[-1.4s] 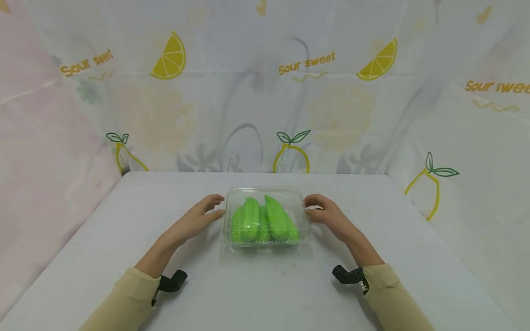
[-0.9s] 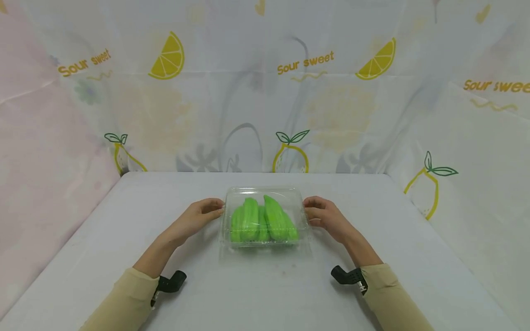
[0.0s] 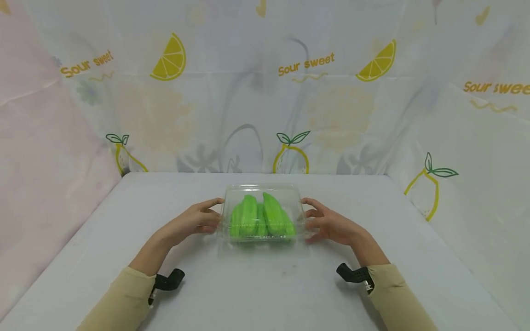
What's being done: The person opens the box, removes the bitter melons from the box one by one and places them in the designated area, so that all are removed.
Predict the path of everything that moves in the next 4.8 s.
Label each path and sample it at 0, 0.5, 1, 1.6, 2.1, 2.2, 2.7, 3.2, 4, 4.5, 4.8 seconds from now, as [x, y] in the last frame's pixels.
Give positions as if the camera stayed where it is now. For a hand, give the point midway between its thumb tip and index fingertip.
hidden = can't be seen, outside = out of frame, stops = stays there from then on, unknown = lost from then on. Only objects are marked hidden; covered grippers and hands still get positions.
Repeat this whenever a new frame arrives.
left hand: [217, 210] [218, 217] [219, 218] [218, 219] [218, 221] stops
right hand: [298, 213] [299, 217] [299, 218] [298, 220] [299, 225] [299, 225] [300, 228] stops

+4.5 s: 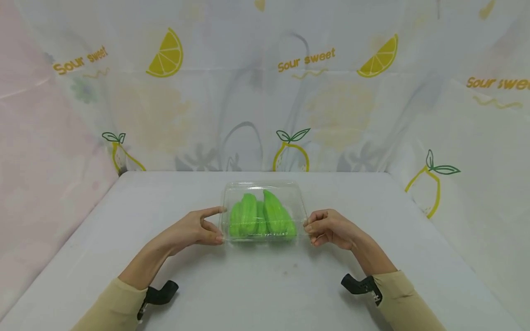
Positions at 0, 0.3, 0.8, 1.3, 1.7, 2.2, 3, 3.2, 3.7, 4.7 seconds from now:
right hand: [302, 230] [302, 229] [302, 230] [303, 230] [303, 228] [304, 231] [306, 232] [305, 230] [303, 215] [306, 217]

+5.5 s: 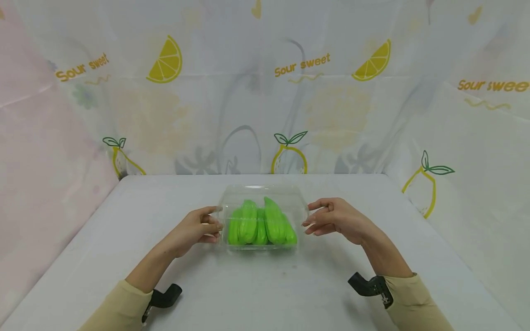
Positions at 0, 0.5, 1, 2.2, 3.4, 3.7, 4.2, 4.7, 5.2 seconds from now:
right hand: [305, 214] [305, 204] [307, 199] [303, 191] [301, 186] unknown

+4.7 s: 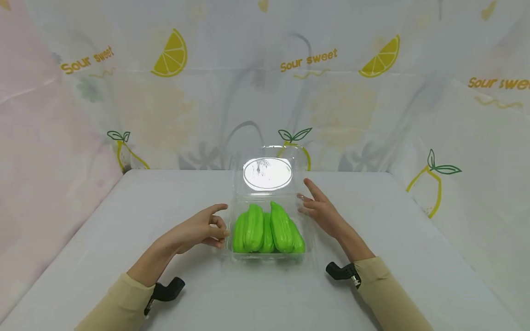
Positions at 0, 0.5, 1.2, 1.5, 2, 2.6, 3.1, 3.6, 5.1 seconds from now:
left hand: [223, 219] [223, 219] [223, 219] [223, 218] [222, 218] [222, 220] [223, 223] [221, 229] [220, 232]
right hand: [301, 191] [299, 192] [298, 195] [298, 196] [298, 196] [306, 190] [307, 184] [294, 192] [271, 227]

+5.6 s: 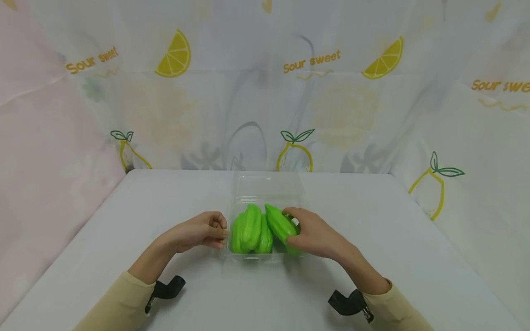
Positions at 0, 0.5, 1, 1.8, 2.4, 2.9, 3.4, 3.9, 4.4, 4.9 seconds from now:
green bitter melon: [281, 224] [284, 221] [292, 202] [311, 189] [314, 189] [316, 195] [314, 201] stops
right hand: [281, 227] [285, 222] [292, 207] [310, 192] [314, 192] [315, 197] [314, 202] [311, 202] [313, 201] [313, 196]

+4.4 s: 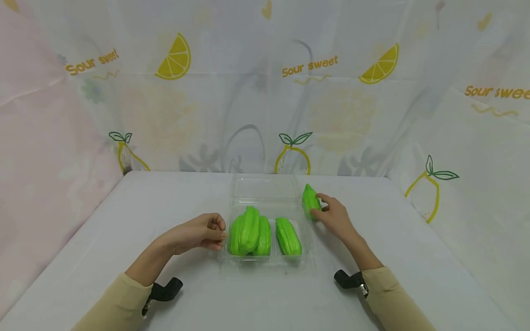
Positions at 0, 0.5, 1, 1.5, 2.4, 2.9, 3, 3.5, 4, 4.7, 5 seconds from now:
green bitter melon: [249, 229] [249, 229] [249, 229] [249, 229] [249, 229] [249, 229] [249, 229] [251, 227] [254, 223] [255, 218] [258, 215]
right hand: [311, 203] [311, 198] [299, 197] [284, 204] [257, 220] [244, 231] [242, 232] [242, 232] [250, 230] [259, 225] [262, 222]

